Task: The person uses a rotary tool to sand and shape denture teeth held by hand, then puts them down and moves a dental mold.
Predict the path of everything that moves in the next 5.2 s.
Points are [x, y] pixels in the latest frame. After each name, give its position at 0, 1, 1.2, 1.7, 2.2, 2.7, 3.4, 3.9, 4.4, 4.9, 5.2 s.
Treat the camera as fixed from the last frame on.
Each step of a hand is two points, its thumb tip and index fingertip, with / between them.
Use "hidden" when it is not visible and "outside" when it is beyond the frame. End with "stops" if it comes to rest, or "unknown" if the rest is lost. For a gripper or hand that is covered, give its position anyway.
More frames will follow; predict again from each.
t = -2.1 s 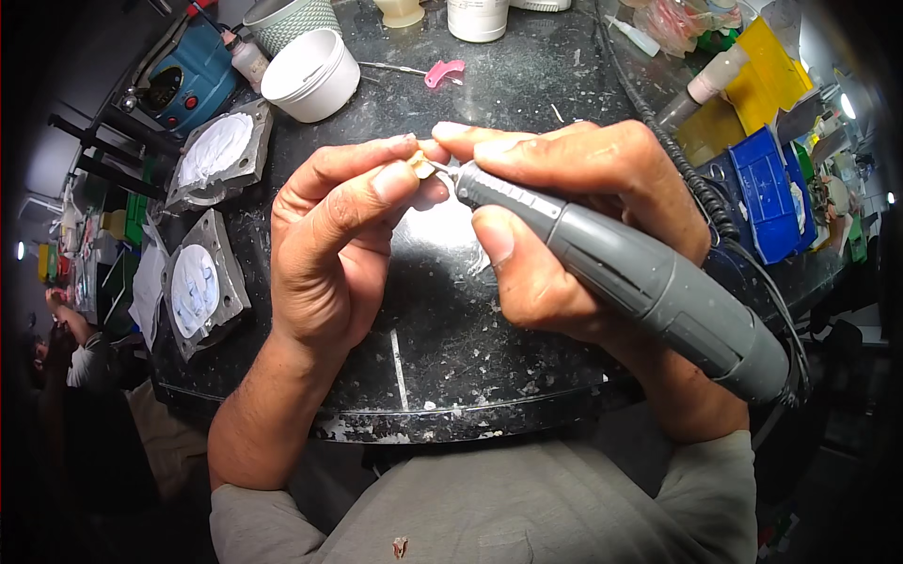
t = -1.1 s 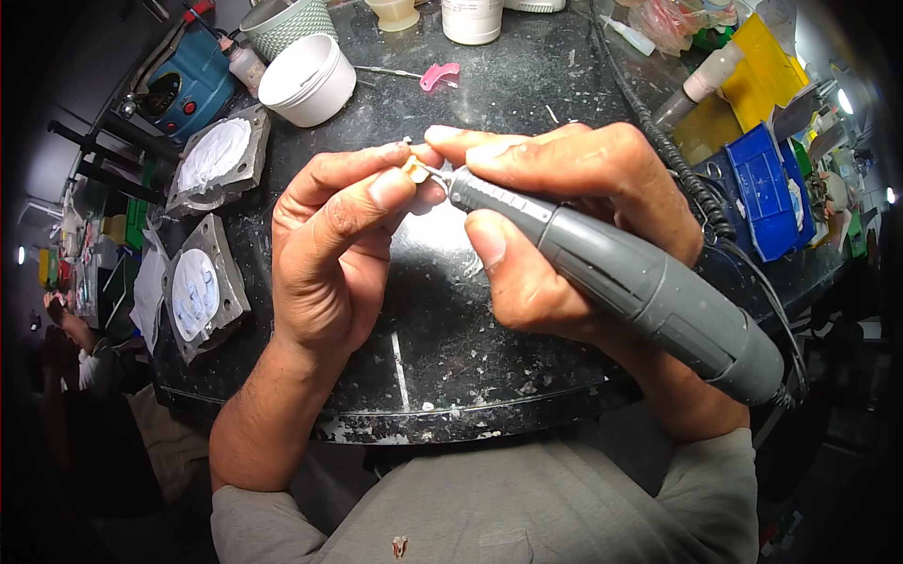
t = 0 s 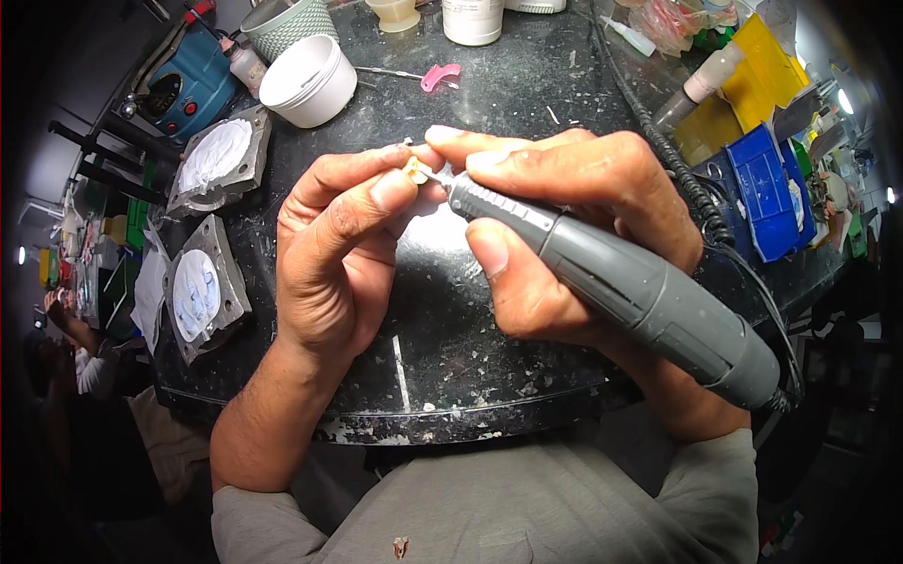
small ivory denture tooth: hidden [416, 170] [416, 170] [414, 170] [412, 171] [410, 170] [408, 164] [414, 161] [421, 158] [404, 152] [406, 156]
right hand: [487, 211]/[505, 152] [485, 213]/[502, 157] [483, 212]/[501, 156] [481, 208]/[497, 148] [483, 206]/[498, 149] [479, 210]/[499, 150] [464, 211]/[479, 152] [475, 221]/[488, 146] [468, 216]/[486, 147] [469, 200]/[493, 145] [491, 204]/[507, 144]

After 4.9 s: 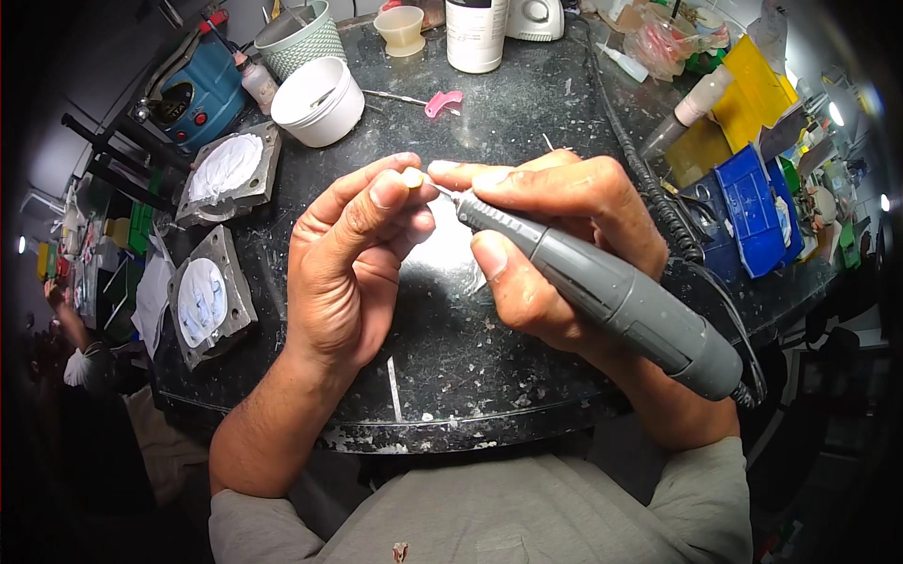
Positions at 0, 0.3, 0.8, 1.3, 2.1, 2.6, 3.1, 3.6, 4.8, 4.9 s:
small ivory denture tooth: [413, 178] [416, 182] [416, 187] [416, 186] [418, 189] [418, 188] [418, 187] [419, 189] [427, 194] [427, 194]
right hand: [473, 224]/[495, 177] [491, 227]/[507, 176] [493, 230]/[504, 179] [470, 231]/[494, 186] [483, 235]/[501, 178] [479, 234]/[495, 179] [489, 233]/[507, 183] stops

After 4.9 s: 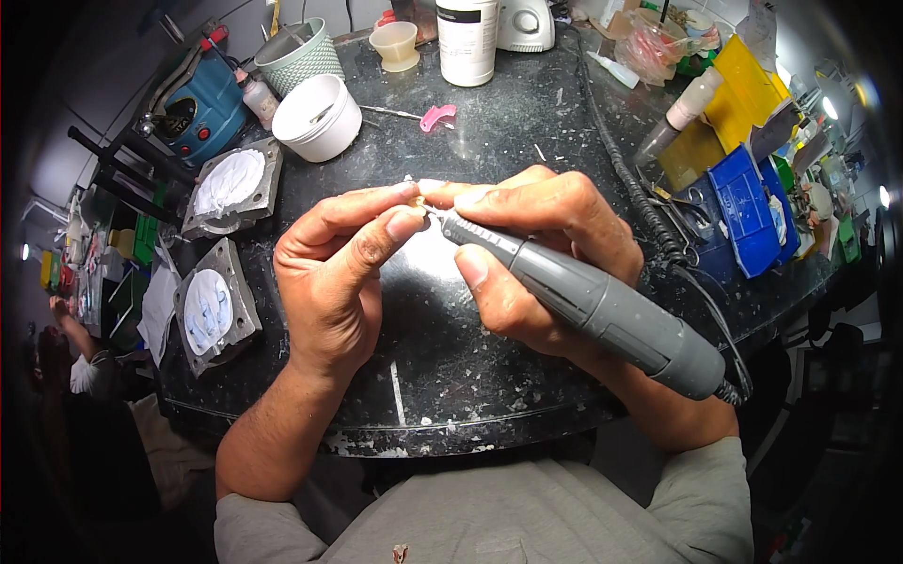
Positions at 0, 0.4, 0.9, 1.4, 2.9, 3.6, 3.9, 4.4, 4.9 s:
gray rotary tool: [587, 298] [590, 301] [586, 297] [591, 296] hidden [586, 294] [588, 287] [563, 282] [568, 287]

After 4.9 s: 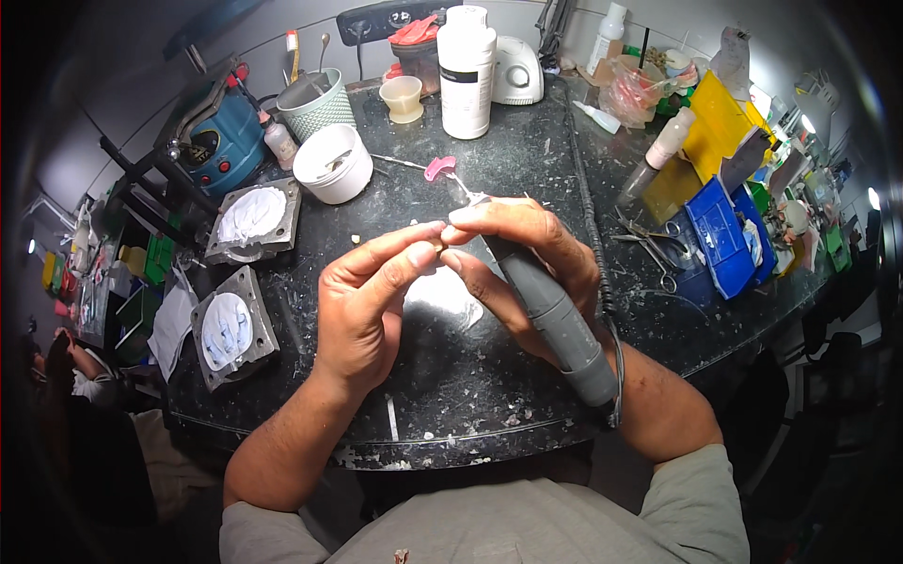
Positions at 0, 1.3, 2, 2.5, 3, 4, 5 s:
gray rotary tool: [547, 307] [568, 324] [566, 324] [564, 324] [562, 324] [568, 316] [571, 312]
left hand: [416, 250]/[428, 217] [404, 253]/[412, 223] stops
right hand: [462, 256]/[464, 216] [469, 294]/[476, 248] [465, 292]/[475, 251] unknown

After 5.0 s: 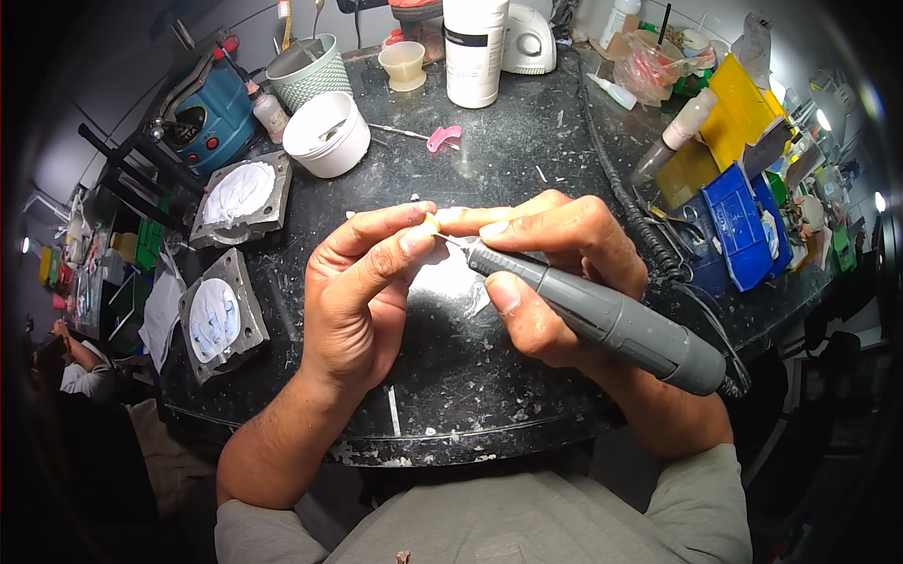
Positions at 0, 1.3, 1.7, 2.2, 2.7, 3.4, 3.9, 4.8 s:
gray rotary tool: [597, 310] [591, 315] [595, 314] [594, 310] [600, 307] [600, 307] [598, 304] [588, 239]
small ivory denture tooth: [430, 224] [437, 228] [437, 226] [436, 224] [430, 216] [431, 221] [432, 222] [350, 219]
right hand: [491, 277]/[499, 229] [484, 277]/[495, 231] [485, 273]/[495, 228] [488, 272]/[495, 225] [498, 275]/[504, 222] [496, 276]/[502, 225] [491, 270]/[498, 224] [489, 194]/[495, 155]

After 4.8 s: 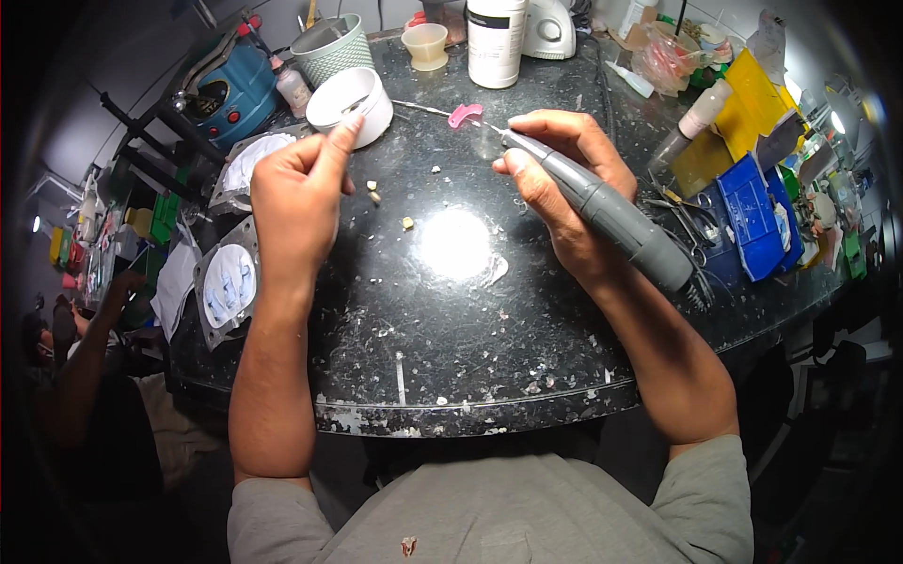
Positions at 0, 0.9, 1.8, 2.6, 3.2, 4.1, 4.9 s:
gray rotary tool: [604, 209] [583, 214] [550, 195] [551, 199] [551, 201] [590, 224] [587, 252]
small ivory denture tooth: [371, 185] [371, 185] [371, 185] [371, 185] [395, 223] hidden [457, 172]
metal dental mold with white plaster: [247, 166] [247, 166] [270, 157] [269, 151] [265, 159] stops
left hand: [358, 120]/[347, 177] [334, 207]/[297, 215] [302, 188]/[295, 182] [301, 178]/[299, 162] [378, 224]/[375, 208] [448, 162]/[447, 150] [425, 195]/[436, 172]
right hand: [509, 161]/[516, 126] [496, 166]/[510, 130] [481, 159]/[489, 129] [481, 170]/[487, 140] [481, 169]/[489, 140] [497, 181]/[506, 129] [492, 215]/[506, 157]

